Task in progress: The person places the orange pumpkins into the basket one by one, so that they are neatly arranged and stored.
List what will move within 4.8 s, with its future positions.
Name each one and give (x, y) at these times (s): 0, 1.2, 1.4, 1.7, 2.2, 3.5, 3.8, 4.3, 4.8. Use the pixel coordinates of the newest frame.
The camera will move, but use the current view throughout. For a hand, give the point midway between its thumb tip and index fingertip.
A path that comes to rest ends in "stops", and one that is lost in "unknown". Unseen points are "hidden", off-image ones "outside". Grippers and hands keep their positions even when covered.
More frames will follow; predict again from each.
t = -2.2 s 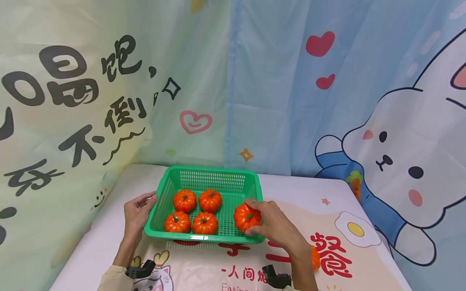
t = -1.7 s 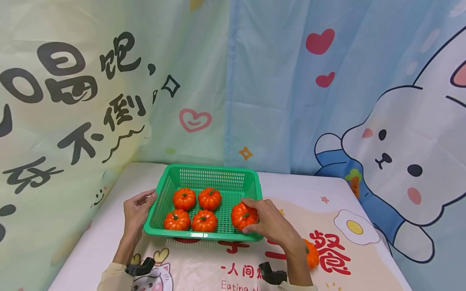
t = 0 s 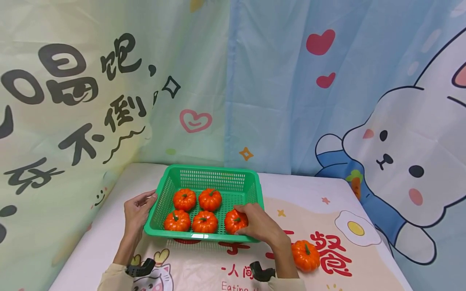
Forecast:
right hand: (238, 218) (235, 221) (235, 220) (236, 220) (238, 219) (269, 213) (281, 219) (299, 235) (305, 247)

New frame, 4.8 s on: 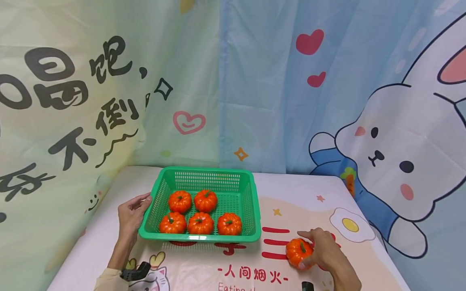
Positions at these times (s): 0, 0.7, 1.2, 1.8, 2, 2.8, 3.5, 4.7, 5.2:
small orange pumpkin: (300, 253) (300, 251) (298, 244) (291, 232) (288, 229) (277, 214) (257, 205) (236, 196) (233, 195)
right hand: (300, 245) (301, 245) (299, 238) (292, 227) (289, 225) (279, 211) (260, 201) (240, 194) (238, 192)

